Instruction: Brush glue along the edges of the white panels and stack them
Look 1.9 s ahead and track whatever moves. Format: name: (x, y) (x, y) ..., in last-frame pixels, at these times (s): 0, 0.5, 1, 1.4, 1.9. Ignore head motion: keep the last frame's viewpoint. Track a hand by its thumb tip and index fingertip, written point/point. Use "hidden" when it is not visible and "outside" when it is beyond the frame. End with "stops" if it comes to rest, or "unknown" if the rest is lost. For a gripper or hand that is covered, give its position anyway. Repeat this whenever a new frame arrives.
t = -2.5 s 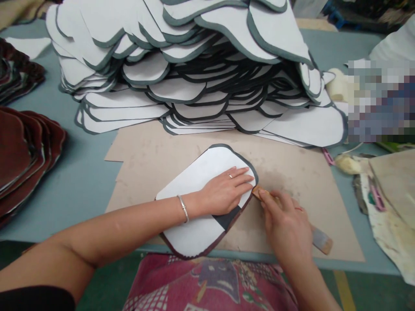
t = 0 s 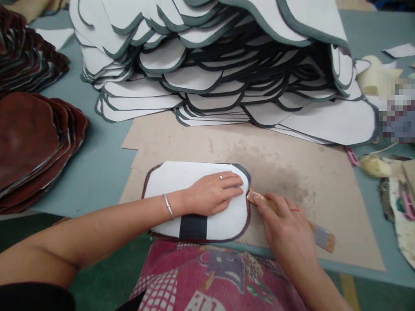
flat wooden spatula with grey tape: (291, 220) (300, 233) (312, 237) (313, 208) (290, 178)
white-backed brown leather panel: (196, 201) (202, 200) (208, 201) stops
left hand: (230, 199)/(244, 196) (237, 205)/(252, 205) (245, 214)/(258, 210) (244, 213)/(257, 210) (243, 211)/(257, 207)
right hand: (265, 210)/(253, 195) (273, 220)/(264, 202) (284, 224)/(271, 205) (287, 210)/(270, 197) (267, 184)/(257, 177)

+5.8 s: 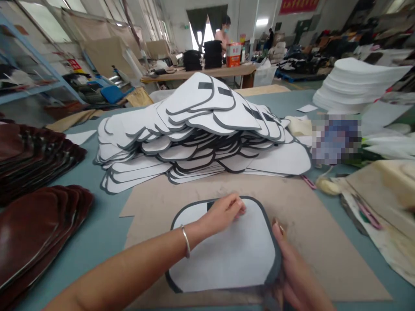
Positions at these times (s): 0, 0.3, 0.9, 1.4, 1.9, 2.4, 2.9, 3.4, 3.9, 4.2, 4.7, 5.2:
flat wooden spatula with grey tape: (280, 263) (310, 300) (306, 283) (281, 263) (297, 256) (305, 273) (307, 278) (304, 255) (281, 223) (294, 248) (305, 265) (307, 270)
white-backed brown leather panel: (224, 245) (217, 243) (217, 245) (217, 244) (208, 248) (206, 251) (203, 249) (204, 249) (204, 250) (206, 246) stops
left hand: (240, 205)/(245, 214) (247, 236)/(251, 219) (257, 243)/(266, 235) (260, 237)/(272, 228) (252, 251)/(259, 246) (245, 252)/(256, 242) (243, 269)/(255, 259) (242, 262)/(253, 246) (241, 254)/(250, 242) (240, 255)/(252, 250) (246, 259)/(257, 245) (243, 266)/(257, 249)
right hand: (271, 226)/(255, 232) (301, 248)/(282, 245) (297, 237)/(282, 233) (267, 258)/(265, 238) (286, 251)/(288, 234) (281, 267)/(265, 242) (287, 277)/(264, 249) (288, 260)/(264, 242) (264, 227)/(248, 218) (272, 244)/(257, 228) (282, 258)/(266, 236) (285, 266)/(265, 243)

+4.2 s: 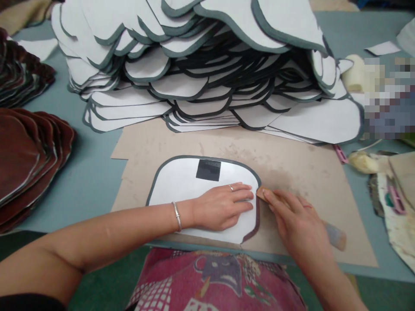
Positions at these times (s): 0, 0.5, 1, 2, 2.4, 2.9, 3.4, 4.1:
flat wooden spatula with grey tape: (301, 217) (307, 232) (308, 237) (308, 243) (312, 229) (304, 196) (303, 239) (300, 215)
white-backed brown leather panel: (204, 200) (208, 200) (206, 200) (205, 196) (205, 196) (205, 194) (216, 185) (217, 186)
left hand: (240, 213)/(253, 210) (244, 216)/(258, 206) (240, 221)/(258, 210) (238, 222)/(252, 215) (236, 221)/(251, 215) (238, 213)/(253, 207) (240, 225)/(250, 222) (239, 199)/(247, 198)
right hand: (275, 208)/(263, 192) (281, 221)/(270, 200) (282, 227)/(268, 206) (281, 232)/(266, 210) (286, 223)/(266, 203) (280, 203)/(262, 191) (278, 238)/(263, 214) (276, 212)/(260, 195)

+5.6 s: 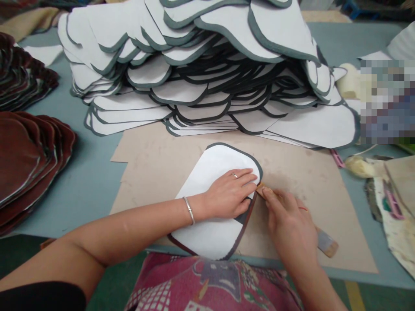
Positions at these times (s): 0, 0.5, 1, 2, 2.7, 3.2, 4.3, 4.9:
flat wooden spatula with grey tape: (296, 219) (299, 190) (304, 231) (301, 269) (302, 240) (290, 206) (313, 253) (305, 212)
white-backed brown leather panel: (216, 202) (206, 205) (209, 201) (203, 213) (196, 214) (191, 208) (211, 213) (211, 213)
left hand: (249, 201)/(256, 191) (249, 191)/(256, 179) (248, 206)/(261, 201) (237, 237)/(251, 231) (240, 217)/(247, 215) (238, 208)/(246, 205) (248, 231)/(255, 229) (245, 230)/(254, 229)
right hand: (271, 206)/(264, 190) (275, 186)/(265, 176) (280, 217)/(271, 199) (276, 256)/(262, 230) (279, 234)/(261, 215) (268, 204)/(253, 189) (289, 247)/(271, 222) (285, 216)/(264, 204)

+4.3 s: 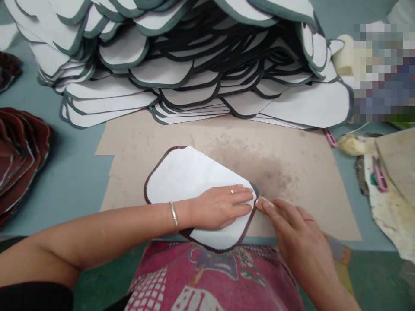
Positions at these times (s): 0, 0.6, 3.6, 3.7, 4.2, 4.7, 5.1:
flat wooden spatula with grey tape: (303, 230) (296, 193) outside outside outside (203, 161) (273, 214)
white-backed brown leather panel: hidden hidden outside outside (148, 42) (130, 171) (190, 179)
left hand: (242, 215)/(249, 213) (239, 214)/(248, 213) outside outside unknown
right hand: (281, 226)/(264, 204) (277, 199)/(258, 189) outside outside outside (176, 153)/(179, 169) (280, 178)/(258, 177)

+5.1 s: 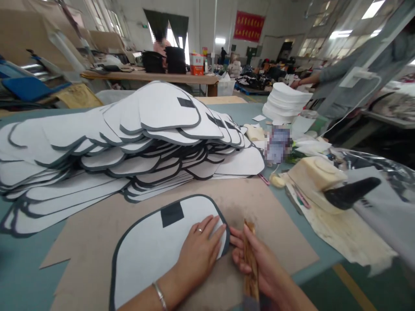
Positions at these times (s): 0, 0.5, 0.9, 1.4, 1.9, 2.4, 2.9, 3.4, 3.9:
flat wooden spatula with grey tape: (250, 263) (259, 283) (242, 272) (242, 271) (256, 240) (313, 190) (301, 195) (275, 283) (273, 274)
white-backed brown leather panel: (169, 255) (176, 249) (179, 263) (178, 264) (169, 251) (174, 240) (172, 242) (178, 267) (175, 273)
left hand: (219, 242)/(228, 228) (216, 247)/(228, 243) (223, 240)/(233, 228) (224, 241)/(230, 234) (218, 248)/(228, 240) (214, 246)/(226, 243) (211, 245)/(227, 239) (222, 260)/(233, 240) (220, 274)/(231, 255)
right hand: (243, 224)/(230, 228) (252, 239)/(237, 238) (232, 270)/(229, 241) (246, 275)/(230, 244) (258, 247)/(251, 222) (297, 186)/(287, 183) (284, 190)/(277, 186) (261, 277)/(240, 254) (260, 277)/(239, 253)

